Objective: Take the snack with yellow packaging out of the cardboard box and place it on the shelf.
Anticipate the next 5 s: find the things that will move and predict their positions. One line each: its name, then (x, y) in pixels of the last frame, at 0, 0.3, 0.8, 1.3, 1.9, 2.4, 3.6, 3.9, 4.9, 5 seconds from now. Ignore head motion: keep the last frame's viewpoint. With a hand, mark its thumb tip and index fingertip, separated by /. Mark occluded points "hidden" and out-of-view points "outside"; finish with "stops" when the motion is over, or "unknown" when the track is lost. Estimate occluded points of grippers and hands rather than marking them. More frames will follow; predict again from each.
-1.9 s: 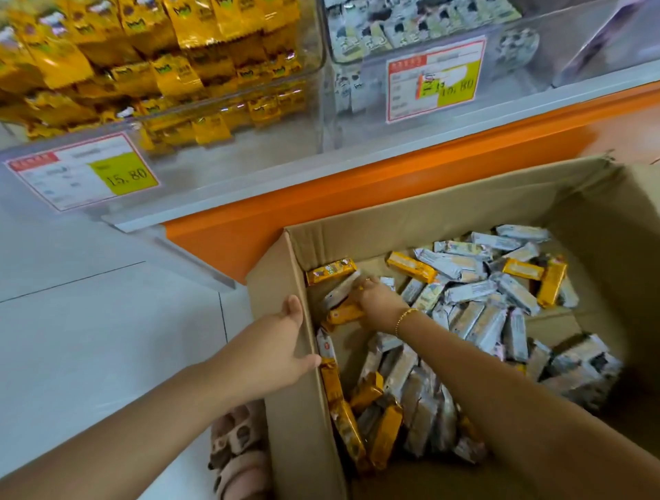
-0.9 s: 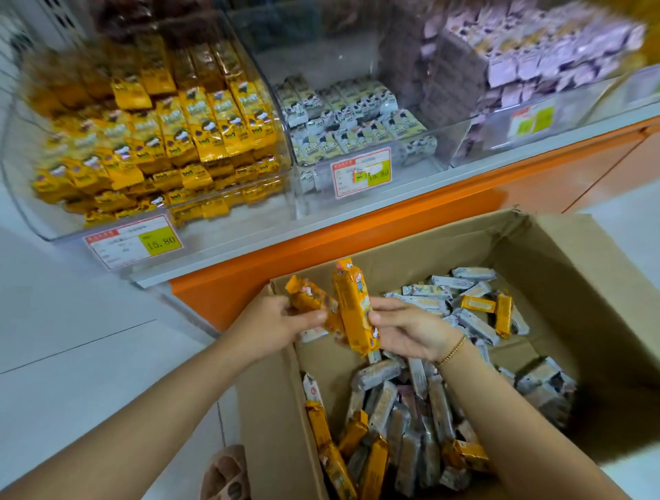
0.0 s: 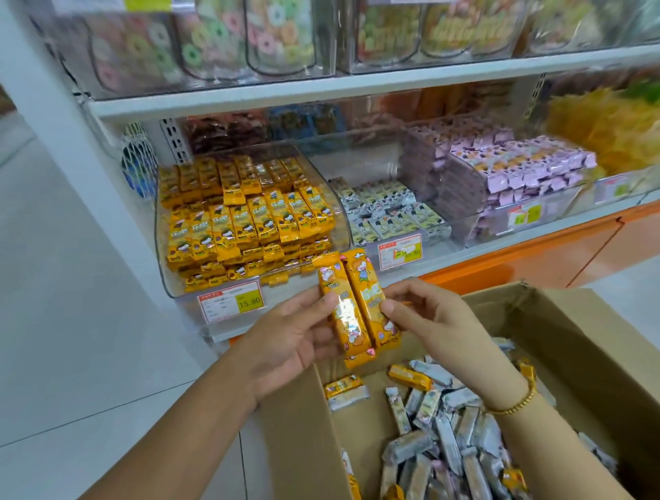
yellow snack packet: (371, 297) (375, 263) (323, 280) (278, 168) (275, 157) (280, 164) stops
yellow snack packet: (343, 309) (329, 313) (315, 313) (266, 174) (259, 163) stops
pair of yellow snack packets: outside outside outside outside outside outside outside (392, 366) (378, 298) (372, 283)
left hand: (340, 299)/(360, 288) (338, 296)/(343, 272) (315, 297)/(312, 285) (255, 268)/(257, 266) (258, 270)/(263, 263) (347, 317)/(328, 338) (362, 431)/(326, 380) (388, 387)/(370, 394) (363, 295)/(374, 285) (356, 281)/(363, 268)
right hand: (376, 306)/(377, 300) (380, 293)/(383, 270) (346, 312)/(327, 261) (277, 182)/(288, 154) (236, 195)/(264, 157) (358, 251)/(383, 272) outside/(390, 486) (410, 380)/(406, 350) (397, 356)/(401, 313) (374, 336)/(393, 288)

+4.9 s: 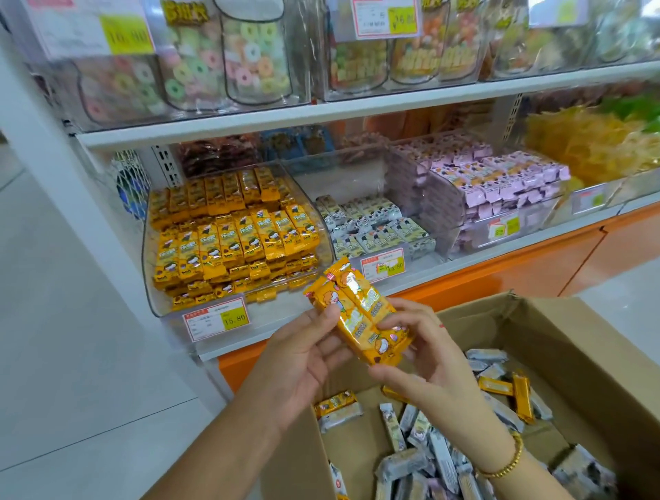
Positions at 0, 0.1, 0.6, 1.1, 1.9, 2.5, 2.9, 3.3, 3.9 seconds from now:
pair of yellow snack packets: (358, 312) (351, 297) (227, 229) (172, 237) stops
yellow snack packet: (335, 403) (335, 403) (335, 403) (335, 403) (335, 403) (341, 408) (390, 396) (387, 373) (343, 356)
yellow snack packet: (393, 393) (393, 393) (393, 393) (393, 393) (393, 393) (393, 393) (399, 389) (397, 360) (405, 323)
left hand: (340, 309)/(353, 300) (333, 296)/(341, 283) (196, 300)/(194, 288) (173, 323)/(182, 311) (331, 450)/(307, 403) (339, 422)/(310, 388) (342, 430)/(314, 413) (360, 387)/(342, 356) (351, 330)/(351, 333)
right hand: (371, 369)/(376, 326) (350, 349)/(368, 302) (225, 248)/(237, 218) (159, 258)/(174, 222) (380, 407)/(376, 392) (352, 418)/(357, 414) (394, 404)/(410, 410) (415, 373)/(392, 380) (422, 362)/(397, 351)

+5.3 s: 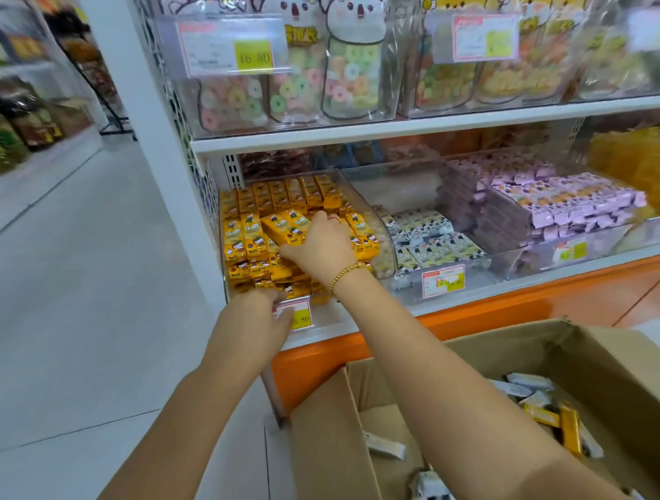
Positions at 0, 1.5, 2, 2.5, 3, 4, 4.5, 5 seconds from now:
yellow snack packet: hidden outside outside outside outside (411, 369) (413, 351) (420, 388)
yellow snack packet: outside outside outside outside outside (461, 344) (437, 335) (435, 336)
left hand: (290, 300)/(287, 281) outside/(366, 482) outside/(370, 489) outside/(368, 486) outside/(370, 491) (410, 360)/(412, 356) (415, 335)/(416, 326) (429, 385)/(427, 368)
right hand: (278, 244)/(316, 221) outside outside outside outside (492, 367)/(472, 358) (465, 362)/(448, 352) (469, 361)/(456, 332)

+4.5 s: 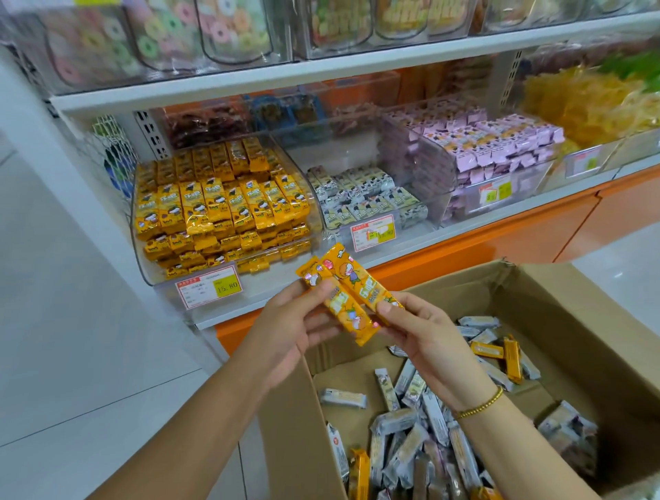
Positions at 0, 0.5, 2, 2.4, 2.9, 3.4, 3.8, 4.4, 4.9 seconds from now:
yellow snack packet: (338, 301) (347, 335) (235, 194) stops
yellow snack packet: (363, 283) (361, 284) (257, 188) stops
yellow snack packet: (488, 350) (488, 350) (488, 350) (488, 350) (480, 349) (465, 314) (430, 275) (426, 277) (387, 298)
yellow snack packet: (513, 360) (513, 360) (513, 360) (513, 360) (502, 338) (479, 340) (427, 321) (359, 315) (348, 301)
left hand: (333, 284)/(340, 277) (352, 330)/(352, 316) (291, 276)/(275, 297) (351, 382)/(350, 374) (325, 421)/(331, 401) (350, 367)/(351, 360) (412, 328)/(405, 329) (366, 318)/(374, 314) (352, 306)/(359, 302)
right hand: (380, 304)/(370, 297) (385, 303)/(377, 277) (308, 245)/(323, 251) (498, 348)/(500, 336) (493, 359)/(487, 340) (467, 330)/(469, 320) (418, 306)/(396, 296) (425, 305)/(407, 304) (394, 324)/(366, 299)

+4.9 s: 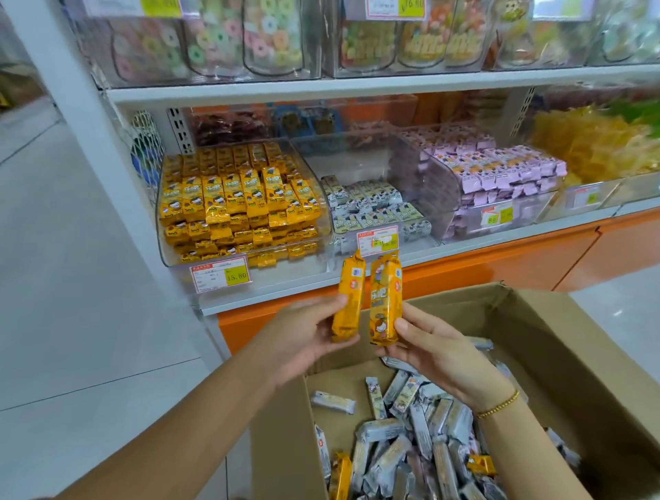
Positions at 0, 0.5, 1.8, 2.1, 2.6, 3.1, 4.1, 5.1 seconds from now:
yellow snack packet: (385, 299) (375, 287) (298, 172) (302, 174) (304, 182) stops
yellow snack packet: (349, 297) (343, 301) (277, 169) (280, 175) (285, 187) (289, 183) stops
yellow snack packet: (481, 464) (481, 464) (481, 464) (481, 464) (481, 464) (481, 464) (465, 477) (382, 352)
yellow snack packet: outside outside outside outside outside outside outside (412, 371)
left hand: (352, 303)/(358, 302) (379, 313)/(362, 294) (274, 217)/(271, 173) (274, 212)/(269, 171) (275, 216)/(267, 172) (291, 236)/(289, 238) (317, 466)/(326, 443) (386, 378)/(376, 351)
right hand: (388, 322)/(365, 299) (381, 311)/(371, 289) (286, 186)/(292, 157) (289, 187)/(294, 159) (306, 212)/(286, 190) (310, 213)/(311, 206) (467, 498)/(472, 483) (403, 354)/(368, 334)

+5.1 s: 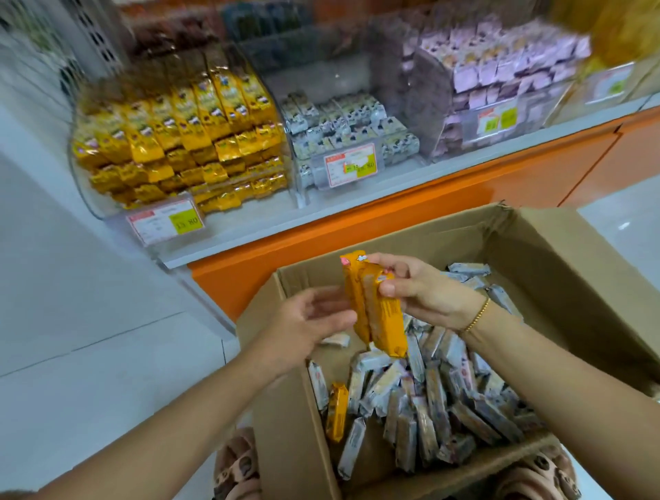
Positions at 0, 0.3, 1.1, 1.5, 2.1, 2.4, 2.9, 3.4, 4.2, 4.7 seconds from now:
yellow snack packet: (357, 292) (318, 286) (314, 248) (279, 183) (174, 31) (153, 71) (152, 74) (159, 78) (79, 67) (56, 72)
yellow snack packet: (387, 311) (355, 289) (354, 254) (323, 184) (222, 46) (203, 83) (232, 37) (229, 57) (202, 45) (202, 45)
left hand: (360, 320)/(352, 291) (333, 287)/(340, 280) (325, 251)/(346, 240) (303, 198)/(321, 184) (162, 70)/(153, 54) (177, 73)/(170, 55) (188, 74)/(173, 47) (197, 100)/(171, 44) (143, 168)/(88, 106) (139, 166)/(152, 164)
right hand: (376, 294)/(343, 274) (353, 255)/(335, 253) (348, 247)/(350, 236) (292, 246)/(322, 158) (210, 71)/(227, 34) (200, 122)/(189, 68) (243, 46)/(232, 41) (232, 68)/(230, 56) (87, 99)/(80, 72) (105, 89)/(113, 84)

